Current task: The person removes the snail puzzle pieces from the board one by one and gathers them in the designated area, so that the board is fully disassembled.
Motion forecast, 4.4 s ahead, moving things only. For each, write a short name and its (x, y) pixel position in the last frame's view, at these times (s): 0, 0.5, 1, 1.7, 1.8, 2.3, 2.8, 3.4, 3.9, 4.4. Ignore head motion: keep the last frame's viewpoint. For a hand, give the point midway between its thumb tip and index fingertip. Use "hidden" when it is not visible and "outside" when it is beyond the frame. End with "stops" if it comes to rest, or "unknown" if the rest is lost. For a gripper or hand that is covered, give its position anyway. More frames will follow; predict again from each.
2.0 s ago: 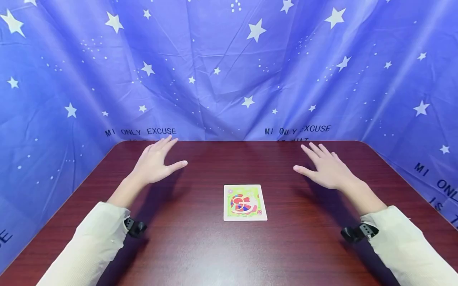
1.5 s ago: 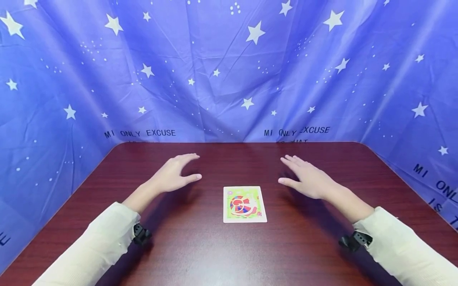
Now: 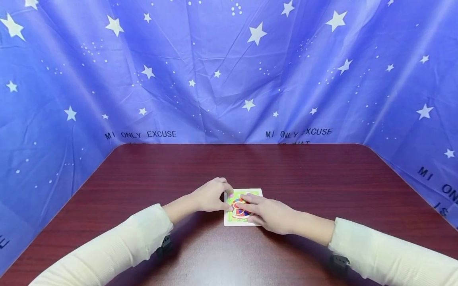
left hand: (235, 204) (236, 199) (236, 200) (236, 199) (236, 198) (235, 198) (234, 197) (235, 197) (239, 193) (230, 187)

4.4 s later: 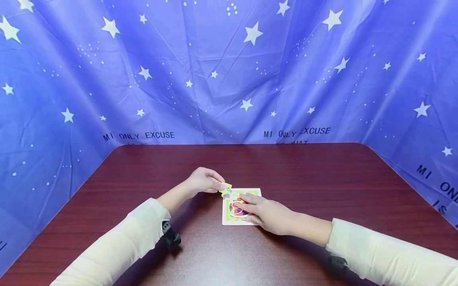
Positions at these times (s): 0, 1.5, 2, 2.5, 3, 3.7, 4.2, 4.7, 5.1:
green corner puzzle piece with pink mark: (225, 189) (180, 183) (177, 184) (178, 184) (175, 185) stops
left hand: (228, 187) (182, 181) (178, 182) (178, 183) (174, 184) (175, 182) (192, 178) (225, 189) (240, 195)

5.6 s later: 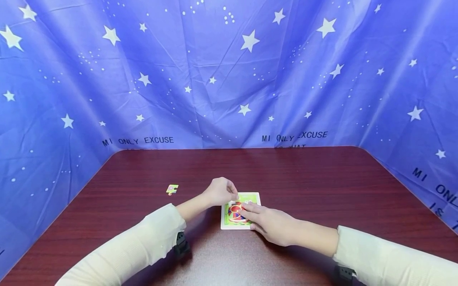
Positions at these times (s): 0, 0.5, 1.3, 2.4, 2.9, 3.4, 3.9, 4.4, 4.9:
green edge puzzle piece with two tabs: (240, 199) (241, 198) (238, 189) (195, 188) (193, 188) stops
left hand: (240, 199) (240, 197) (237, 188) (194, 187) stops

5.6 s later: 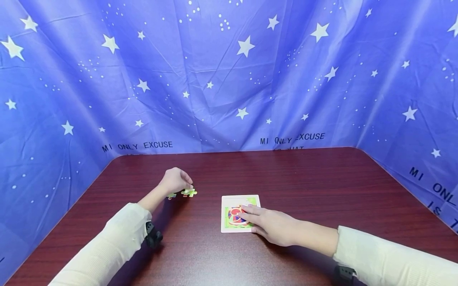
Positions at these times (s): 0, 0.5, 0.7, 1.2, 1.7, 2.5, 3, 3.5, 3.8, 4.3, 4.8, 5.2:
plain green corner puzzle piece: (252, 201) (252, 201) (252, 201) (252, 201) (253, 203) (253, 202) (253, 201) (256, 200) (256, 200) (255, 198) (237, 193) (218, 190)
left hand: (194, 187) (219, 187) (231, 191) (249, 201) (251, 202) (252, 201) (253, 197) (257, 197) (258, 197) (256, 196) (237, 189) (218, 187)

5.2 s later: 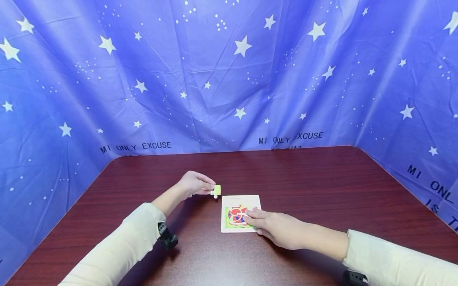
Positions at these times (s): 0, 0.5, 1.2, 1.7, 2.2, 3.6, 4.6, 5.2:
plain green corner puzzle piece: (216, 190) (207, 192) (206, 193) (206, 193) hidden (205, 191) stops
left hand: (217, 187) (208, 190) (207, 191) (207, 191) (230, 202) (234, 213) (231, 214) (231, 215)

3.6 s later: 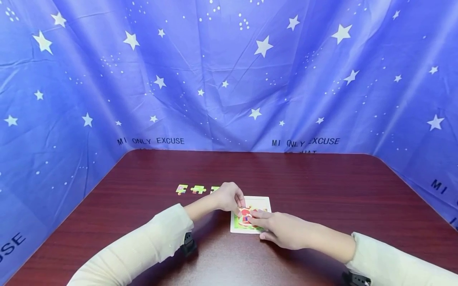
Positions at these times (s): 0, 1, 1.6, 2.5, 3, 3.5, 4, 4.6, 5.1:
red and green puzzle piece: (242, 212) (242, 212) (242, 212) (237, 203) (216, 199) (193, 201) (178, 201) stops
left hand: (245, 214) (242, 215) (242, 216) (235, 205) (215, 199) (194, 199) (178, 201) stops

